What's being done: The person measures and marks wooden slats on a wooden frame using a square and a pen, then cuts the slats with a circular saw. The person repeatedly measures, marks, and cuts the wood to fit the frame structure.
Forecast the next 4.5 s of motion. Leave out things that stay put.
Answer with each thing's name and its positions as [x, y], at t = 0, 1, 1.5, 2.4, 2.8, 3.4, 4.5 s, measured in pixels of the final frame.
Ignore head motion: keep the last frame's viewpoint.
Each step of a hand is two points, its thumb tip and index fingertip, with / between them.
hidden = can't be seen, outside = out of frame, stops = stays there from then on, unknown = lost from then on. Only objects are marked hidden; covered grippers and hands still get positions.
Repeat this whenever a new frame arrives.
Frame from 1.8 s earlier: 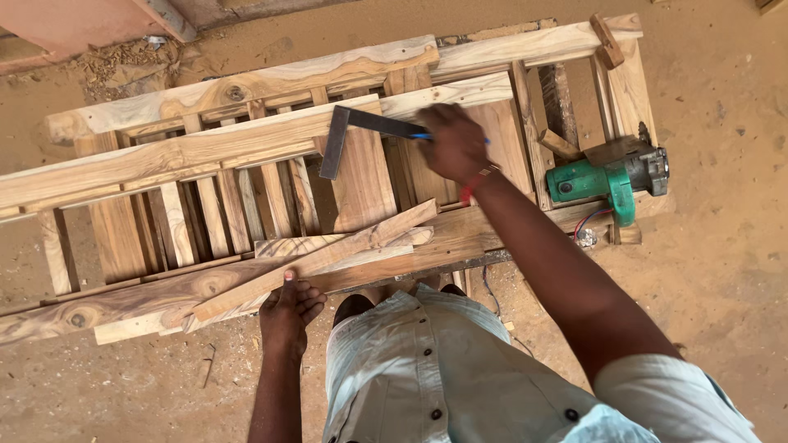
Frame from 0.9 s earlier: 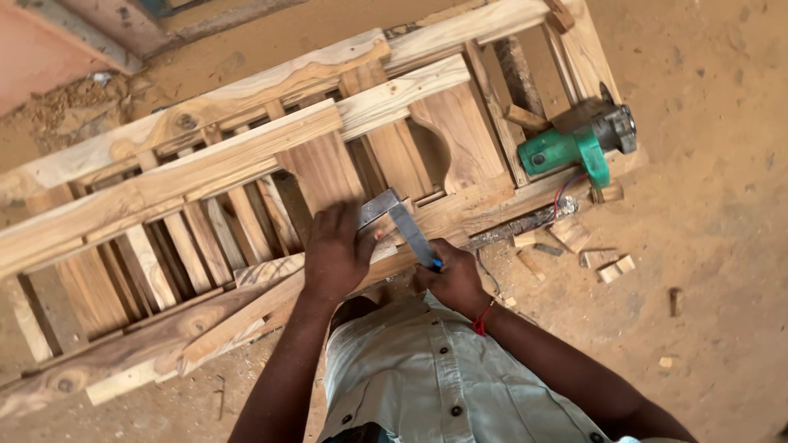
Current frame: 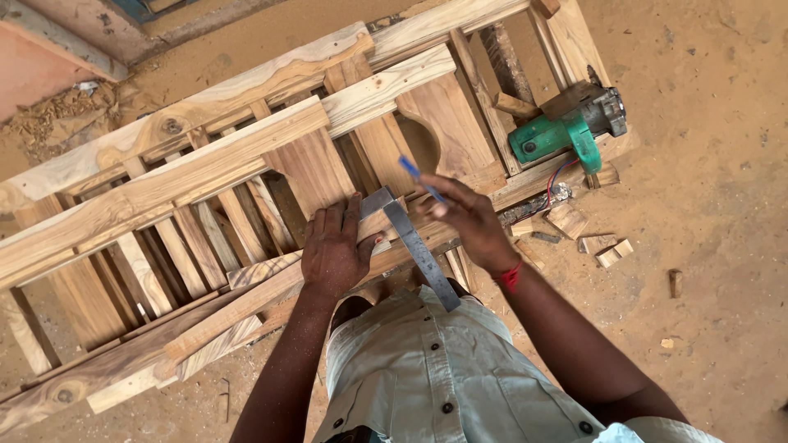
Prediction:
metal try square: [404, 230] [403, 230] [408, 228] [426, 96] [443, 102] [460, 108] [460, 108]
blue pen: [421, 180] [433, 222] [468, 242] [605, 287] [501, 218] [481, 227] [481, 227]
plain light-brown wooden slat: [286, 281] [286, 277] [289, 278] [400, 330] [400, 330] [320, 342] [438, 309]
green circular saw: [571, 128] [571, 128] [571, 128] [571, 128] [571, 128] [571, 128] [719, 172]
left hand: [378, 238]/[354, 194] [379, 237]/[356, 193] [380, 234]/[356, 190] [371, 107]/[355, 88] [368, 129]/[352, 100] [339, 254]/[325, 235] [470, 175]/[454, 147]
right hand: [434, 208]/[423, 184] [422, 217]/[415, 206] [448, 235]/[442, 226] [537, 272]/[534, 261] [481, 213]/[472, 202] [620, 185]/[603, 187] outside/[772, 160]

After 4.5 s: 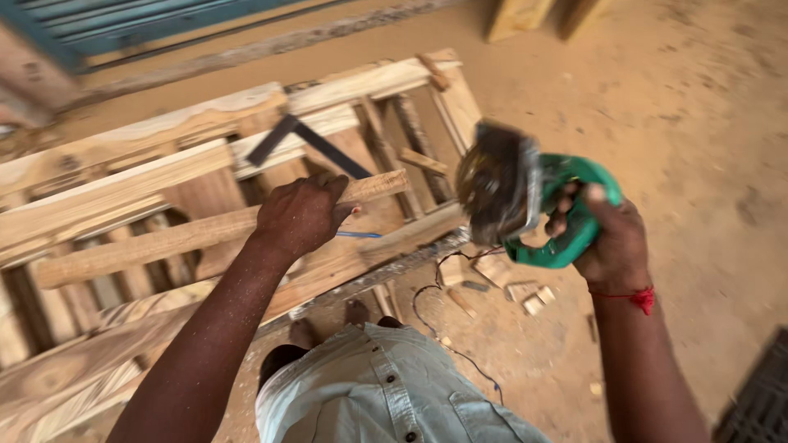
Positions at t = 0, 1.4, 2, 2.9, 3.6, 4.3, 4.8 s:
plain light-brown wooden slat: [228, 229] [305, 217] [290, 226] [291, 233] [330, 245] [561, 211] [511, 235]
green circular saw: [536, 197] [541, 250] [529, 248] [524, 244] [567, 205] [482, 173] [482, 174]
left hand: [355, 210]/[344, 190] [423, 220]/[412, 203] [424, 227]/[412, 208] [420, 235]/[413, 211] [386, 241]/[372, 206] [340, 285]/[332, 264] [341, 309]/[314, 273]
right hand: [587, 193]/[570, 188] [576, 243]/[573, 235] [566, 242]/[565, 238] [560, 238]/[558, 233] [609, 209]/[601, 211] [503, 198]/[499, 197] [506, 199]/[496, 192]

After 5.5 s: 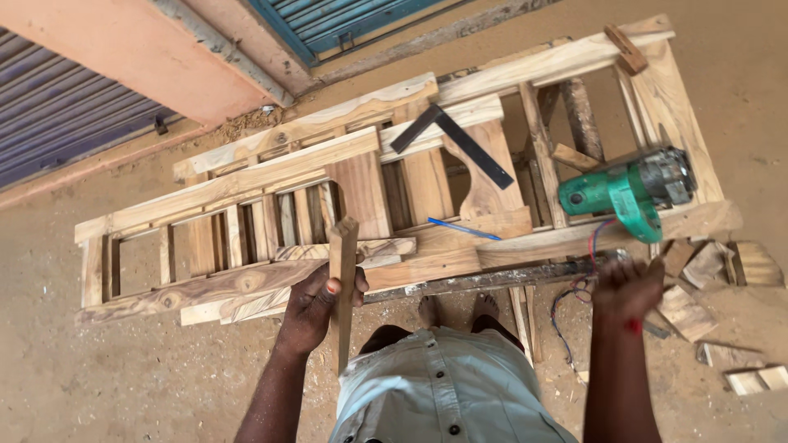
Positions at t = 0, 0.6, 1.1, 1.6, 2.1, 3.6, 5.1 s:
blue pen: [464, 229] [462, 246] [462, 243] [305, 266] [326, 225] [260, 220] [283, 208]
plain light-brown wooden slat: [342, 289] [319, 332] [294, 289] [262, 308] [230, 308] [293, 296] [287, 293]
dark-streaked wooden slat: [339, 250] [339, 250] [339, 250] [324, 267] [345, 214] [340, 178] [340, 178]
left hand: [332, 281]/[361, 279] [286, 280]/[327, 272] [307, 285]/[291, 280] [275, 262]/[256, 270] [239, 257]/[225, 267] [292, 231]/[282, 237] [292, 307]/[278, 301]
right hand: [662, 257]/[643, 260] [488, 255]/[487, 234] [500, 244]/[497, 234] [353, 280]/[348, 261] [366, 242]/[370, 222] [281, 223]/[290, 238] [318, 203]/[315, 225]

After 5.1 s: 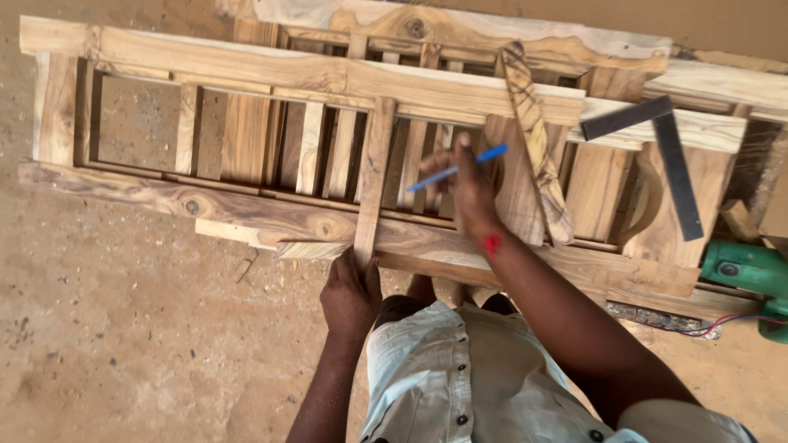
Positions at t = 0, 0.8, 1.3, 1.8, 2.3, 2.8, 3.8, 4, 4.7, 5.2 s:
metal try square: [672, 149] [672, 149] [672, 149] [672, 149] [672, 149] [672, 149] [672, 149] [672, 149] [672, 149] [645, 138]
blue pen: [457, 169] [419, 223] [421, 221] [421, 222] [420, 223] [448, 228] [588, 279] [592, 275] [671, 270] [661, 163]
plain light-brown wooden slat: [366, 240] [365, 240] [364, 242] [364, 244] [365, 243] [363, 246] [470, 257] [481, 252] [505, 255] [501, 251]
left hand: [373, 260]/[351, 245] [373, 260]/[350, 246] [373, 261]/[350, 247] [374, 263]/[351, 249] [373, 263]/[349, 250] [373, 266]/[348, 251] [469, 264]/[471, 245] [482, 230]/[494, 212] [480, 229]/[482, 207] [476, 270]/[479, 235]
right hand: [453, 147]/[429, 169] [391, 225]/[388, 215] [393, 224]/[388, 215] [393, 225]/[389, 217] [393, 228]/[387, 218] [419, 231]/[412, 224] [566, 282]/[577, 256] [569, 276]/[578, 249] [641, 250]/[650, 229] [627, 172]/[657, 146]

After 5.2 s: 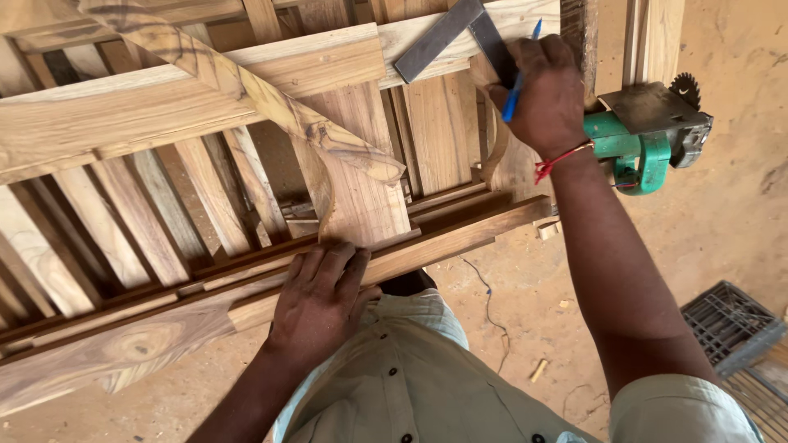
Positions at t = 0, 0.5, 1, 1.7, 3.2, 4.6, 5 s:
metal try square: [495, 52] [524, 221] [453, 263] [464, 266] [462, 272] [383, 77] [376, 79]
blue pen: [521, 74] [564, 292] [482, 317] [521, 294] [534, 326] [605, 293] [623, 199]
plain light-brown wooden slat: [394, 260] [392, 254] [422, 258] [436, 253] stops
left hand: [377, 293]/[363, 253] [380, 269]/[360, 223] [398, 265]/[392, 232] [406, 265]/[397, 238] [404, 263]/[394, 236] [325, 93]/[294, 64] [323, 101]/[275, 81]
right hand: [490, 94]/[511, 54] [547, 266]/[546, 254] [454, 298]/[469, 282] [490, 266]/[493, 252] [491, 282]/[487, 273] [594, 290]/[598, 273] [609, 216]/[618, 200]

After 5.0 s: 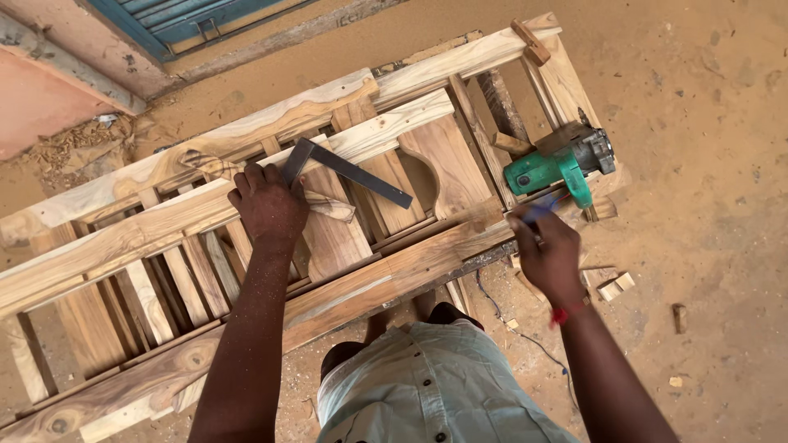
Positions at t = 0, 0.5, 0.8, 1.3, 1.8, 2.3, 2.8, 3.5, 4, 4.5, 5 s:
blue pen: [537, 212] [440, 157] stops
plain light-brown wooden slat: [382, 267] [382, 267] [373, 274] [352, 288] [351, 292] [357, 257] [360, 248] [360, 249] [362, 247] [350, 252] [346, 257]
green circular saw: [564, 164] [564, 164] [564, 164] [564, 164] [592, 181] [492, 318] [425, 329] [424, 320] [425, 319] [424, 313] [426, 305]
left hand: [300, 182]/[270, 175] [354, 280]/[340, 247] [364, 292]/[351, 267] [345, 308]/[322, 283] [354, 305]/[335, 277] [377, 266]/[362, 251] [380, 258]/[369, 240] [379, 261]/[370, 243] stops
right hand: [510, 221]/[514, 207] [451, 172]/[453, 165] [575, 180]/[574, 171] [621, 198]/[601, 201] [629, 171]/[628, 171] [562, 280]/[565, 264] [501, 290]/[506, 273] [494, 286]/[500, 271] [495, 284]/[500, 269] [492, 279]/[498, 266] [491, 272]/[496, 260]

